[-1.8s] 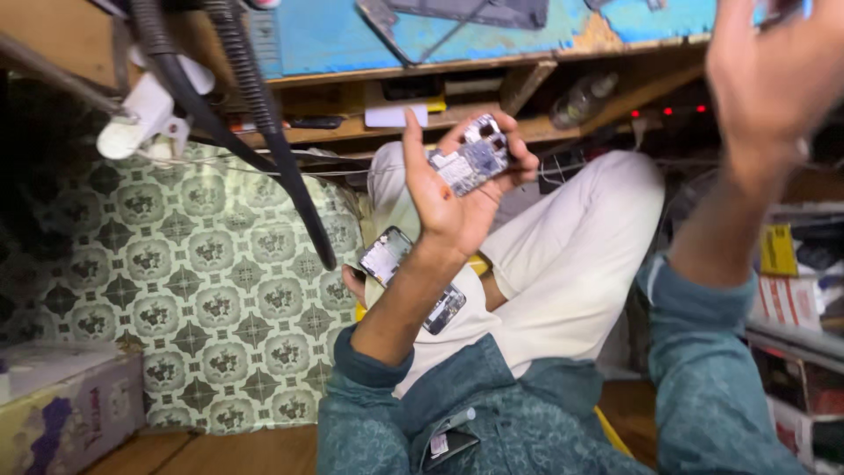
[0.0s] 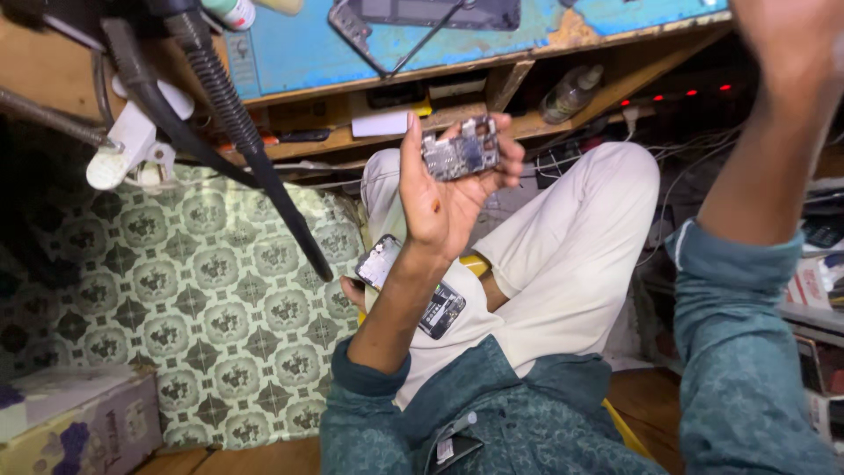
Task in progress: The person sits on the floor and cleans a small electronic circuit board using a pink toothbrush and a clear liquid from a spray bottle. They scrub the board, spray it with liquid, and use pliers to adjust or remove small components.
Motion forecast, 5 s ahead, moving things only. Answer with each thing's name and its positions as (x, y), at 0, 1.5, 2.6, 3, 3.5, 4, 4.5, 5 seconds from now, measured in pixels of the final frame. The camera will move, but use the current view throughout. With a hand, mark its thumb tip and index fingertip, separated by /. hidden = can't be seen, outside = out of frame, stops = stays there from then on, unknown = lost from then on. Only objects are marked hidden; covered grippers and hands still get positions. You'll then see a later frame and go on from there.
small circuit board: (460, 149) (471, 112) (468, 107) (468, 108) (467, 108) (479, 110) (469, 109) (473, 116)
pink toothbrush: hidden hidden (501, 143) (494, 139) (504, 126) (488, 122) (516, 128) (502, 100)
left hand: (408, 120)/(502, 119) (426, 88)/(512, 65) (418, 88)/(479, 80) (417, 92)/(474, 78) (416, 83)/(477, 51) (424, 101)/(494, 65) (418, 99)/(481, 85) (423, 101)/(484, 86)

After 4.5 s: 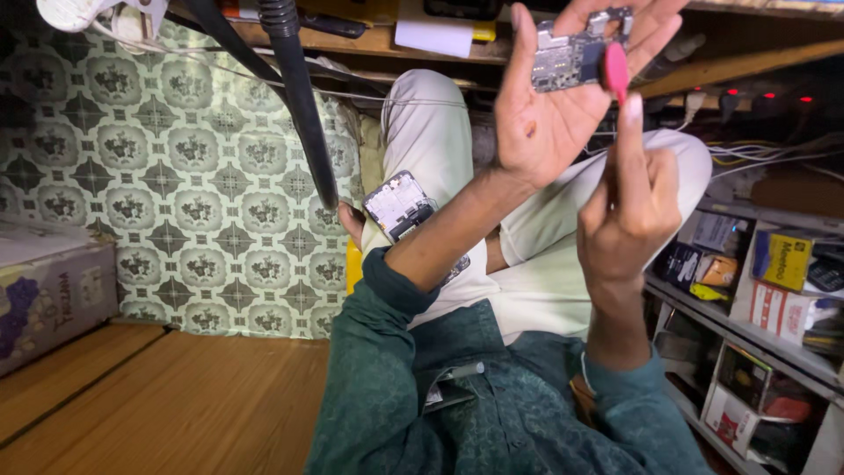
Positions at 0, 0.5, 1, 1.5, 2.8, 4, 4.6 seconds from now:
pink toothbrush: (624, 95) (624, 54) (588, 107) (595, 148) (628, 94) (588, 55) (613, 102)
left hand: (514, 20)/(611, 25) (518, 26)/(610, 27) (522, 15)/(619, 26) (513, 22)/(610, 32) (515, 24)/(614, 28) (493, 13)/(632, 30) (505, 10)/(604, 24)
right hand: (619, 164)/(635, 107) (624, 133)/(638, 71) (605, 157)/(608, 107) (615, 208)/(618, 156) (625, 162)/(640, 104) (594, 148)/(599, 87) (629, 173)/(632, 120)

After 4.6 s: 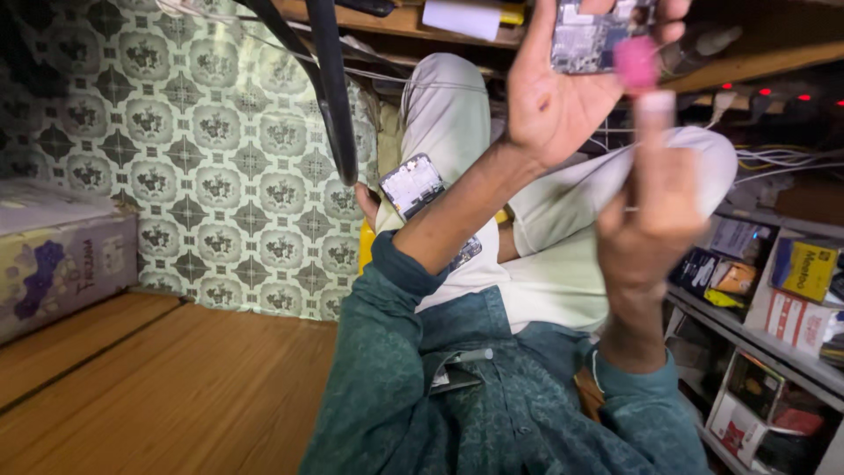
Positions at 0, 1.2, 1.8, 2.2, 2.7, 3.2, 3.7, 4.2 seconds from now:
small circuit board: (600, 34) (612, 99) (646, 60) (666, 49) (670, 46) (674, 43) (657, 30) (662, 26)
pink toothbrush: (642, 84) (773, 107) (673, 89) (674, 117) (661, 77) (648, 34) (690, 61) (706, 10)
left hand: outside (591, 92)/(600, 86) (629, 46)/(642, 48) (635, 43)/(644, 33) (630, 41)/(641, 29) (632, 43)/(643, 32) (646, 32)/(654, 14) (646, 36)/(652, 17)
right hand: (654, 161)/(662, 103) (731, 126)/(754, 102) (674, 187)/(689, 123) (675, 180)/(697, 114) (650, 127)/(661, 46) (666, 138)/(664, 58) (685, 149)/(711, 72) (690, 129)/(714, 55)

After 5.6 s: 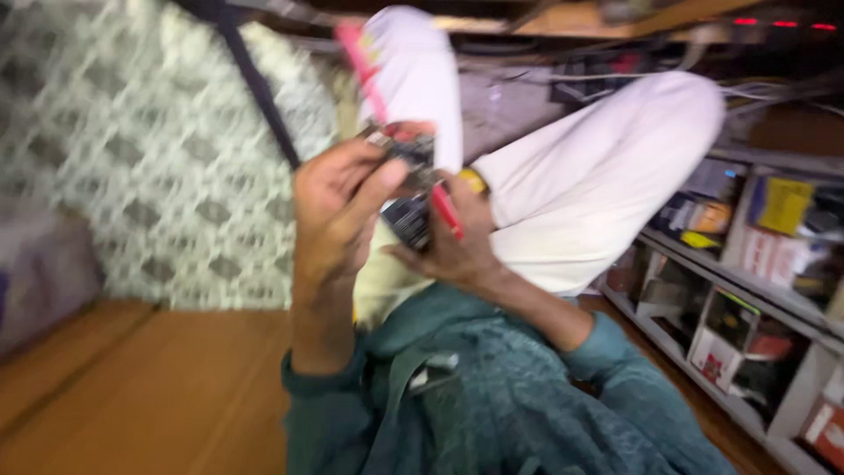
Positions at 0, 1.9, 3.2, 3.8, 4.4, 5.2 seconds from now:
small circuit board: (406, 152) (403, 421) outside outside outside outside
pink toothbrush: (393, 129) (405, 389) outside outside outside outside
left hand: (393, 171)/(401, 156) (394, 441)/(412, 407) outside outside outside outside
right hand: (388, 248)/(419, 178) (811, 300)/(827, 285) outside outside outside outside

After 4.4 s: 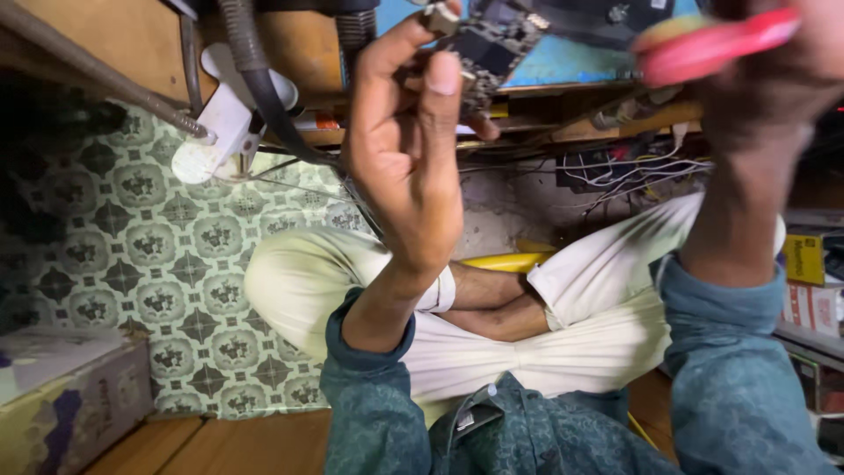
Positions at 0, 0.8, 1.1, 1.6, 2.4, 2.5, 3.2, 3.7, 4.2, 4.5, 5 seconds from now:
small circuit board: (485, 46) (474, 67) (587, 112) (608, 82) (592, 77) (589, 78) (590, 81) (590, 71) (613, 80) (606, 82) (623, 110)
pink toothbrush: (732, 40) (651, 66) (713, 38) outside (612, 132) (612, 132) hidden hidden hidden hidden hidden
clear spray bottle: (630, 107) (630, 107) (630, 107) (630, 107) (630, 107) (630, 107) (630, 107) (626, 112) (622, 117) (620, 120) (712, 233)
left hand: (438, 75)/(432, 42) (447, 107)/(436, 85) (562, 123)/(559, 92) (595, 123)/(591, 40) (569, 101)/(572, 35) (561, 101)/(572, 43) (566, 99)/(551, 48) (564, 94)/(561, 54) (561, 90)/(556, 70) (572, 104)/(563, 74) (600, 151)/(600, 145)
right hand: (641, 43)/(632, 18) (647, 68)/(673, 21) (703, 44)/(728, 24) (811, 117)/(810, 117) (624, 185)/(643, 136) (618, 187)/(634, 138) (771, 170)/(789, 122) (771, 116)/(774, 109) (613, 111)/(619, 76) (626, 138)/(633, 97) (759, 223)/(820, 167)

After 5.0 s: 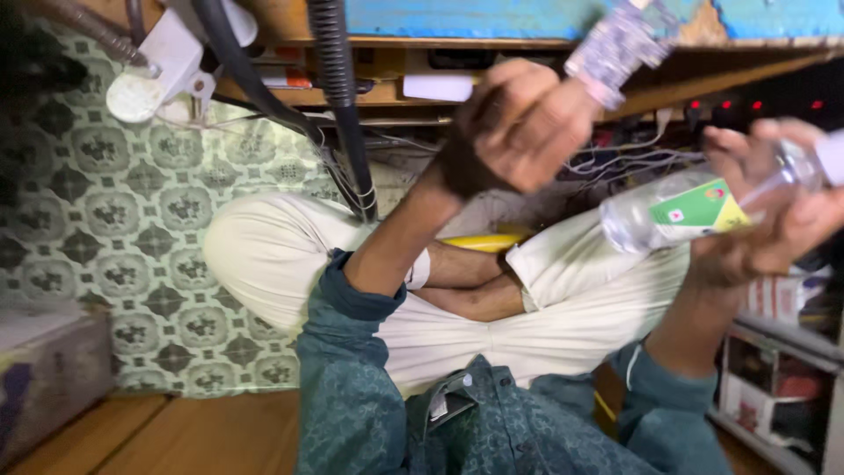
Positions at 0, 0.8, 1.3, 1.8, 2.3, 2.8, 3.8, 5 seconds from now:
small circuit board: (622, 47) (607, 9) (608, 12) (622, 16) (631, 6) (638, 17) (633, 6) (637, 7)
clear spray bottle: (705, 202) (622, 115) (624, 116) (647, 116) (627, 119) (650, 120) (640, 128) (690, 91)
left hand: (594, 96)/(595, 88) (561, 63)/(572, 52) (562, 74)/(575, 55) (578, 60)/(596, 41) (588, 36)/(584, 12) (580, 38)/(578, 14) stops
right hand: (755, 186)/(826, 128) (574, 134)/(674, 67) (581, 114)/(673, 46) (607, 107)/(707, 61) (574, 116)/(677, 51) (593, 106)/(711, 54) (580, 113)/(673, 72) (628, 81)/(746, 23)

